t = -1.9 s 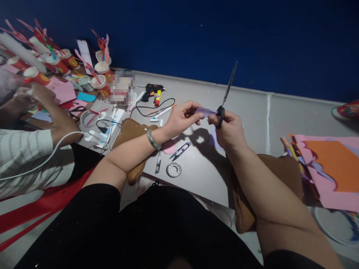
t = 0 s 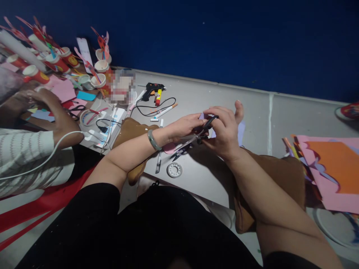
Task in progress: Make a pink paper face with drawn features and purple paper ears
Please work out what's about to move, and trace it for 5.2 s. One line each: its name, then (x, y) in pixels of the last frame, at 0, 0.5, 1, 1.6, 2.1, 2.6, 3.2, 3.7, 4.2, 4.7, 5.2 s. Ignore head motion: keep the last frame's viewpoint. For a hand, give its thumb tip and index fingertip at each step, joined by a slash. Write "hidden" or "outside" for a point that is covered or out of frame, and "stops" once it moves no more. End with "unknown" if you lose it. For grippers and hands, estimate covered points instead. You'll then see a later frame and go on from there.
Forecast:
black-handled scissors: (197, 136) (197, 136) (240, 115) (232, 116) (242, 108) (239, 108) (232, 108) (232, 120) (236, 117) stops
small purple paper strip: (202, 117) (202, 117) (195, 111) (200, 113) (204, 113) (206, 118) (207, 123) (204, 112) (203, 111) (202, 113) (201, 108)
left hand: (215, 120)/(208, 127) (219, 119)/(209, 128) (204, 100)/(207, 106) (209, 105)/(216, 110) (213, 117)/(209, 116) (209, 119)/(200, 119) (210, 127)/(202, 126) (215, 110)/(200, 115) (211, 109)/(198, 115) (214, 110)/(198, 116) (211, 105)/(198, 110)
right hand: (199, 128)/(200, 124) (197, 129)/(200, 124) (208, 115)/(207, 120) (199, 116)/(203, 122) (207, 113)/(213, 117) (208, 114)/(213, 118) (204, 117)/(209, 121) (198, 119)/(196, 115) (199, 115)/(201, 120) (199, 118)/(204, 124) (200, 117)/(199, 116)

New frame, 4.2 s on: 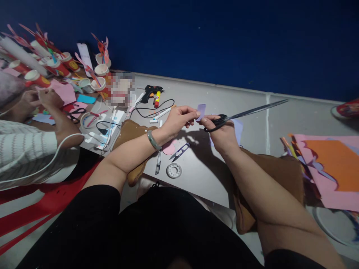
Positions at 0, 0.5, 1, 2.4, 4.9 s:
black-handled scissors: (233, 117) (233, 115) (235, 115) (240, 116) (219, 109)
left hand: (209, 110)/(196, 116) (211, 110)/(196, 117) (208, 106)/(195, 111) (216, 114)/(199, 119) (198, 108)/(187, 109)
right hand: (197, 116)/(199, 121) (197, 119)/(202, 125) (198, 118)/(197, 117) (202, 114)/(207, 120) (199, 114)/(209, 126)

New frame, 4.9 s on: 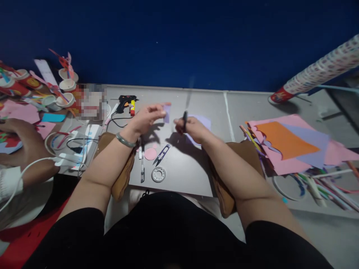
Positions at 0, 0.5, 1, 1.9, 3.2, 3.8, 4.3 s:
black-handled scissors: (187, 110) (168, 112) (221, 92) (195, 99) (186, 106) (184, 110) (184, 110)
small purple paper strip: (167, 113) (176, 121) (168, 112) (177, 125) (179, 125) (170, 110) (172, 110)
left hand: (167, 112)/(159, 114) (179, 120)/(172, 122) (171, 109)/(165, 113) (182, 128)/(176, 128) (184, 123)/(175, 127) (174, 107)/(169, 115) (175, 108)/(170, 115)
right hand: (171, 117)/(182, 126) (164, 128)/(171, 130) (205, 93)/(206, 102) (182, 111)/(191, 115) (175, 113)/(185, 121) (170, 120)/(172, 118) (171, 125)/(171, 116)

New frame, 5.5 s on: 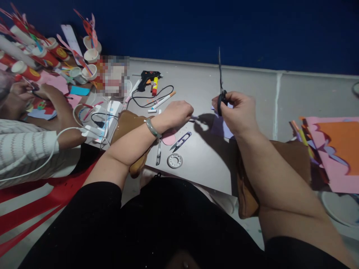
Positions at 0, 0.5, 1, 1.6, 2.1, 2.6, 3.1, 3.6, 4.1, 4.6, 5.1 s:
black-handled scissors: (221, 86) (227, 84) (219, 89) (214, 91) (240, 86) (245, 83) (246, 83) (225, 83) (227, 84) (225, 88) (219, 97)
small purple paper strip: (194, 117) (201, 101) (208, 108) (207, 107) (200, 87) (201, 86) (201, 85) (207, 106) (208, 108) (200, 102) (193, 99)
left hand: (187, 114)/(186, 117) (200, 106)/(195, 110) (208, 112)/(202, 115) (206, 111)/(202, 111) (201, 90)/(197, 95) (204, 87)/(198, 92) (205, 87)/(198, 91) (205, 109)/(203, 111) (215, 111)/(206, 109) (202, 101)/(196, 104) (200, 99)/(190, 99)
right hand: (211, 101)/(212, 104) (207, 98)/(211, 101) (204, 96)/(213, 107) (197, 102)/(210, 110) (230, 81)/(212, 101) (244, 76)/(213, 97) (240, 77)/(199, 94) (208, 95)/(214, 106) (206, 98)/(215, 104) (205, 107)/(221, 106) unknown

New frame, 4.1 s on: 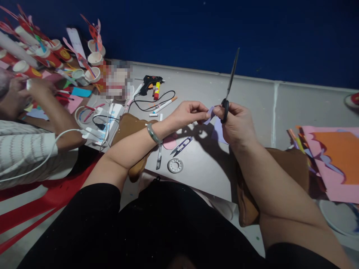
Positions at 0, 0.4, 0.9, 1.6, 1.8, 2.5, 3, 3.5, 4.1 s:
black-handled scissors: (228, 92) (226, 96) (221, 104) (215, 114) stops
small purple paper strip: (210, 114) (202, 108) (195, 105) (196, 107) stops
left hand: (216, 118)/(207, 116) (204, 107)/(198, 110) (202, 105)/(192, 105) (200, 109)/(193, 108) (199, 109)/(193, 108) (200, 109)/(192, 108) (198, 109)/(191, 108) (195, 109)/(191, 109) (195, 109)/(191, 109)
right hand: (208, 104)/(216, 111) (207, 113)/(222, 113) unknown

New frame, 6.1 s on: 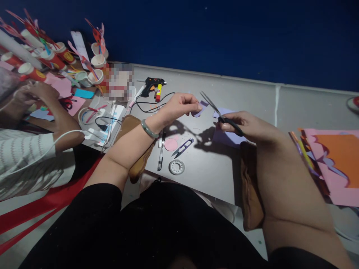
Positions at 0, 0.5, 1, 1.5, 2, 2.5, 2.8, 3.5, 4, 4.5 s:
black-handled scissors: (218, 113) (216, 115) (215, 115) (216, 115) (254, 84) (223, 96) (223, 94) (227, 93) (204, 110) (205, 110)
small purple paper strip: (200, 109) (199, 110) (198, 110) (199, 110) (195, 108) (207, 107) (207, 110) (209, 112) (200, 94) (201, 97)
left hand: (204, 107)/(195, 110) (204, 109)/(195, 112) (203, 110)/(194, 113) (203, 110)/(193, 113) (202, 106)/(193, 108) (220, 107)/(201, 112) (223, 110)/(202, 114) (223, 115)/(204, 115) (209, 89)/(196, 99) (213, 91)/(197, 102)
right hand: (213, 128)/(220, 131) (214, 129)/(220, 133) (216, 129)/(221, 133) (216, 129)/(220, 134) (246, 74)/(248, 104) (204, 103)/(208, 116) (207, 104)/(211, 113) (211, 100)/(216, 114) (190, 125)/(198, 126) (191, 125)/(200, 128)

